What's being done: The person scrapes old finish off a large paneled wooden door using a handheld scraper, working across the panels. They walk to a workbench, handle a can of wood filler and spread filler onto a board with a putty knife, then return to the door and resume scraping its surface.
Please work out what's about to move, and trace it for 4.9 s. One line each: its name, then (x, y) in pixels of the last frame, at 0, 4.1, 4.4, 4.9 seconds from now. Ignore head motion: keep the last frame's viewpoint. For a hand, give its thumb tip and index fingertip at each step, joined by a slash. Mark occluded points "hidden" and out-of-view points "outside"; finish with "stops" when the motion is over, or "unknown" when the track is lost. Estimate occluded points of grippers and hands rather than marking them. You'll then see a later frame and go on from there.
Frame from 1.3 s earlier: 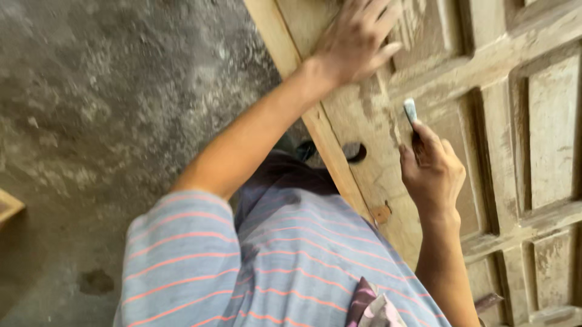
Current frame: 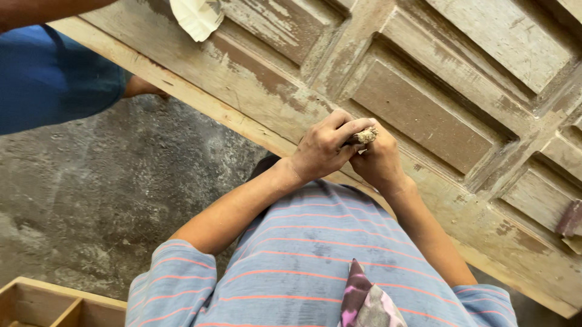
handheld metal scraper: (362, 137) (458, 40) (498, 71) (497, 68)
right hand: (352, 146)/(353, 137) (468, 28)/(455, 42) (484, 40)/(476, 49) (484, 38)/(472, 53)

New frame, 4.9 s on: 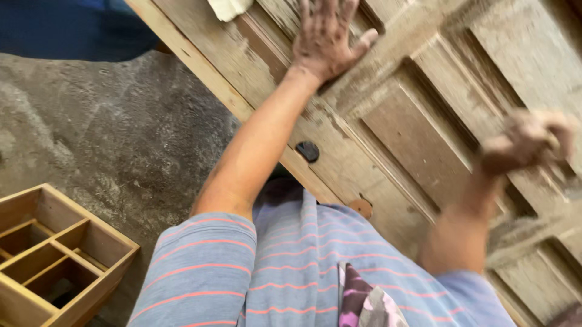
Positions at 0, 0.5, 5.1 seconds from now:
handheld metal scraper: (540, 139) (521, 119) (457, 110)
right hand: (536, 102)/(517, 114) (520, 88)/(506, 101) (453, 89)/(445, 98)

